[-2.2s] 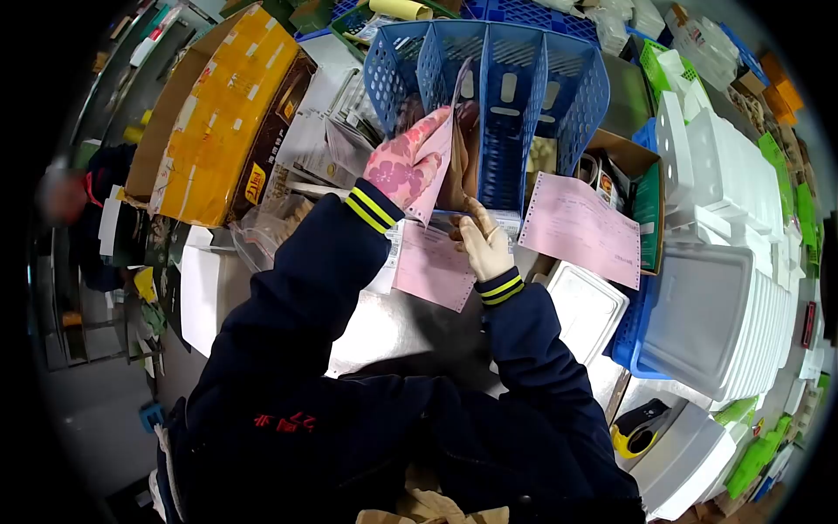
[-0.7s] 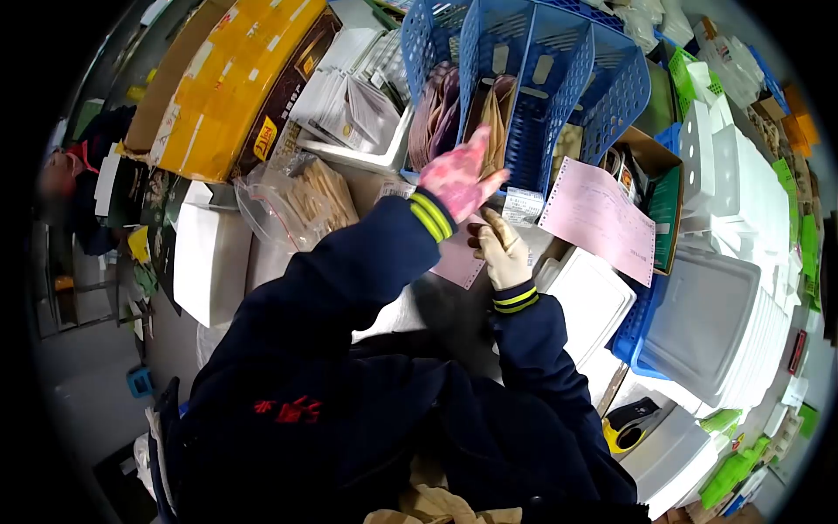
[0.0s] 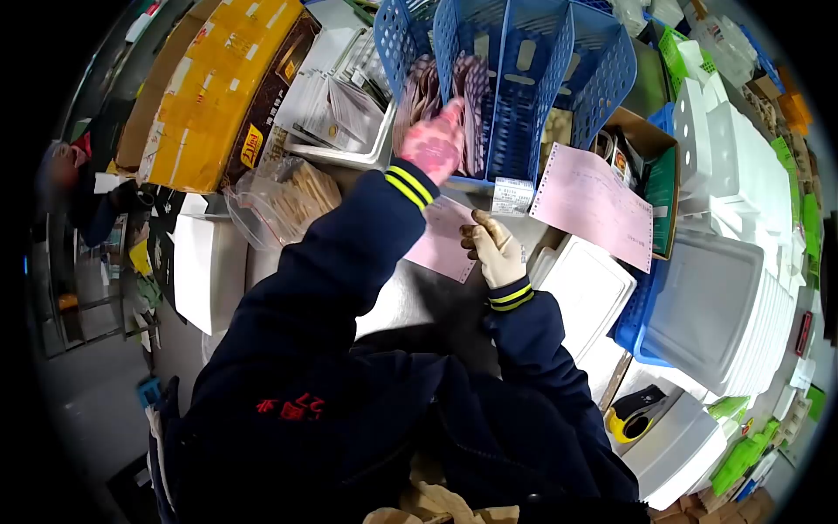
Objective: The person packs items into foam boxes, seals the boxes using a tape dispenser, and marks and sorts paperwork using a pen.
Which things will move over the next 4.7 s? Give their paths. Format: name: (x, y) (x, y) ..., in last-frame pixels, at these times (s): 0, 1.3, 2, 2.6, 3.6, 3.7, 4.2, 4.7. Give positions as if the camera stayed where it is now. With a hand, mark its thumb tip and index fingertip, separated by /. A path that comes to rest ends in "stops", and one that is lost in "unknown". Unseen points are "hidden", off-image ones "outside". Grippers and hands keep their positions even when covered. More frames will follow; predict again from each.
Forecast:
pink paper form: (443, 241) (443, 241) (436, 265) (448, 282) (461, 288) stops
white shipping label: hidden (393, 219) (403, 292) (397, 308) (417, 281) (417, 280) (418, 290) (418, 291)
left hand: (458, 133)/(459, 105) (381, 202)/(365, 181) (370, 283)/(374, 274) (371, 293)/(378, 283) (405, 262)/(391, 248) (410, 261)/(397, 249) (397, 268)/(395, 261) (395, 310)/(407, 325)
right hand: (478, 230)/(472, 214) (445, 358)/(446, 346) (452, 321)/(429, 311) (477, 316)/(455, 293) (468, 326)/(463, 310) (462, 313)/(457, 307) (460, 313)/(458, 305) (458, 315)/(450, 305)

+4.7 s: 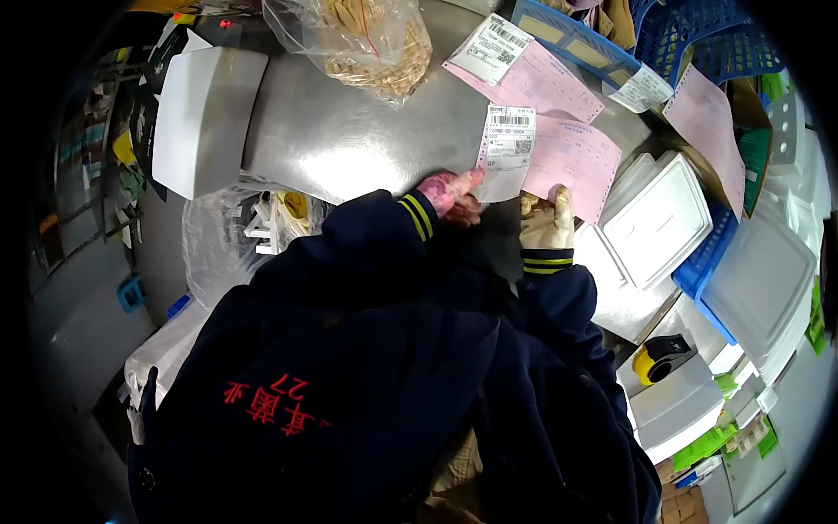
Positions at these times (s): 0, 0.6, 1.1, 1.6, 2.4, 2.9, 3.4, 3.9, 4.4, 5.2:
pink paper form: (560, 160) (529, 206) (504, 235) (518, 173) (527, 147) (505, 155) (454, 178) (453, 230) (468, 164) (522, 116)
white shipping label: (505, 153) (492, 178) (464, 188) (218, 136) (164, 68) (206, 3) hidden hidden hidden hidden
left hand: (479, 168)/(480, 193) (458, 191)/(465, 185) (414, 191)/(418, 143) (188, 160)/(196, 147) (162, 86)/(164, 83) (202, 22)/(202, 24) unknown
right hand: (568, 192)/(551, 179) (544, 160)/(566, 117) (512, 157)/(504, 153) (557, 124)/(549, 123) (527, 111)/(545, 103) (489, 117)/(505, 118) (455, 125)/(453, 126) (459, 192)/(459, 171) (623, 220)/(628, 204) (719, 106)/(733, 100)

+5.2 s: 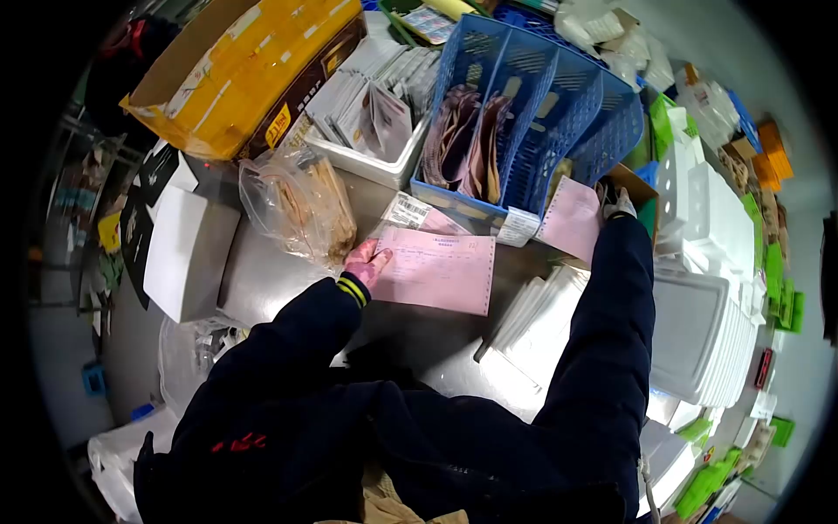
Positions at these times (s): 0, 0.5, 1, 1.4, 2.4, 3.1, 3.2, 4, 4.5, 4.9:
black marker pen: hidden (643, 218) (449, 345) (433, 369) (423, 327) (429, 363) (426, 365) (464, 283) (470, 295) (454, 311)
left hand: (388, 253)/(386, 244) (393, 292)/(378, 256) (413, 335)/(422, 313) (394, 359)/(400, 351) (407, 357)/(403, 359) (388, 353)/(393, 342) (383, 350)/(383, 345) (416, 312)/(428, 301) (417, 312)/(426, 291) (421, 315)/(428, 288)
right hand: (606, 201)/(620, 187) (618, 210)/(626, 200) (434, 326)/(427, 329) (407, 348)/(402, 363) (416, 345)/(414, 320) (410, 344)/(397, 348) (432, 351)/(417, 354) (459, 269)/(451, 273) (471, 279)/(456, 284) (448, 294)/(437, 302)

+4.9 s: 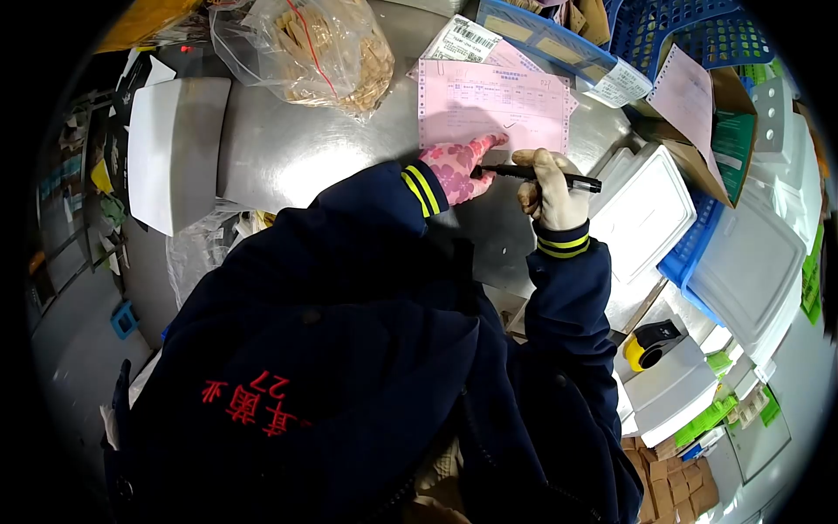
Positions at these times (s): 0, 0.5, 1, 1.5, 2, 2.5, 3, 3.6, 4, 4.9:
pink paper form: (494, 107) (494, 107) (494, 108) (521, 134) outside outside outside outside outside hidden
black marker pen: (541, 176) (537, 187) (745, 205) hidden hidden hidden hidden hidden hidden hidden
left hand: (491, 175)/(501, 140) (490, 161)/(506, 150) (439, 111)/(416, 90) (461, 149)/(459, 138) (521, 5)/outside outside outside (613, 16)/(607, 7) (562, 226)/(567, 218) (641, 421)/(647, 395)
right hand: (543, 153)/(523, 161) (528, 171)/(507, 180) (735, 166)/(732, 159) (589, 153)/(567, 146) (671, 81)/(635, 45) (661, 80)/(639, 59) (663, 108)/(640, 87) (651, 188)/(633, 165) (629, 311)/(623, 284) (621, 449)/(623, 440)

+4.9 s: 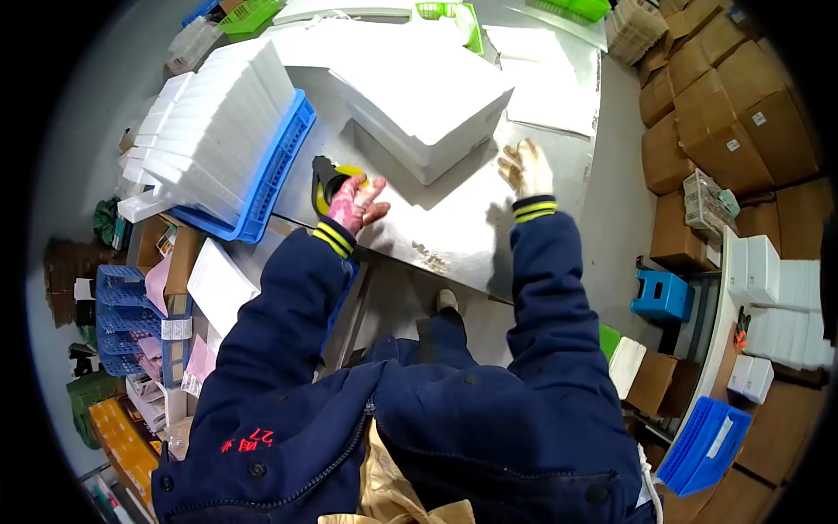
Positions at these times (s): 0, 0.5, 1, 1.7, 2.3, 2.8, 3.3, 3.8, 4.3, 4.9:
white foam box: (422, 105) (420, 99) (379, 143) (244, 403) (226, 416) stops
left hand: (373, 184)/(366, 179) (399, 127)/(405, 147) (359, 202)/(350, 201) (271, 447)/(272, 440) (231, 441)/(234, 440) (250, 408)/(248, 408) (262, 427)/(243, 420) (267, 430)/(250, 420) (146, 400)/(144, 405) (154, 431)/(149, 429)
right hand: (520, 143)/(521, 139) (492, 88)/(491, 91) (475, 169)/(477, 168) (263, 394)/(264, 382) (230, 375)/(228, 356) (228, 403)/(219, 396) (229, 415)/(214, 415) (220, 420)/(203, 412) (216, 420)/(198, 410) (156, 412)/(154, 386)

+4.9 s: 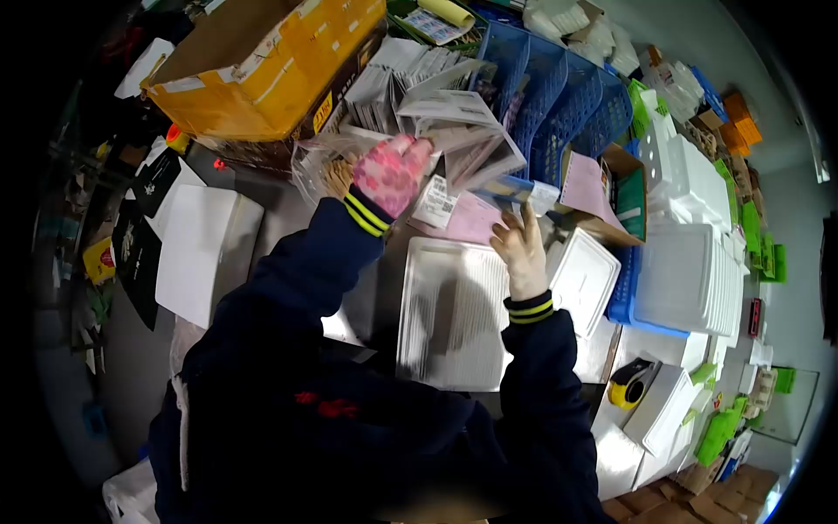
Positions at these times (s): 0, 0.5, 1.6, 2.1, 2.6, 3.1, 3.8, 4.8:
green leaflet in clear sleeve: (461, 138) (493, 294) (458, 317) stops
small wooden utensil: hidden hidden hidden hidden (378, 255) (456, 316) hidden hidden
left hand: (419, 162)/(423, 150) (435, 335)/(450, 327) (353, 197)/(354, 185) (349, 171)/(353, 156) (371, 290)/(377, 273) (454, 347)/(446, 319) (218, 23)/(226, 3) (282, 53)/(292, 47)
right hand: (510, 234)/(520, 207) (527, 304)/(511, 276) (465, 332)/(474, 304) (469, 333)/(480, 307) (478, 341)/(484, 321) (468, 338)/(474, 318) (451, 330)/(457, 305) (457, 326)/(467, 302)

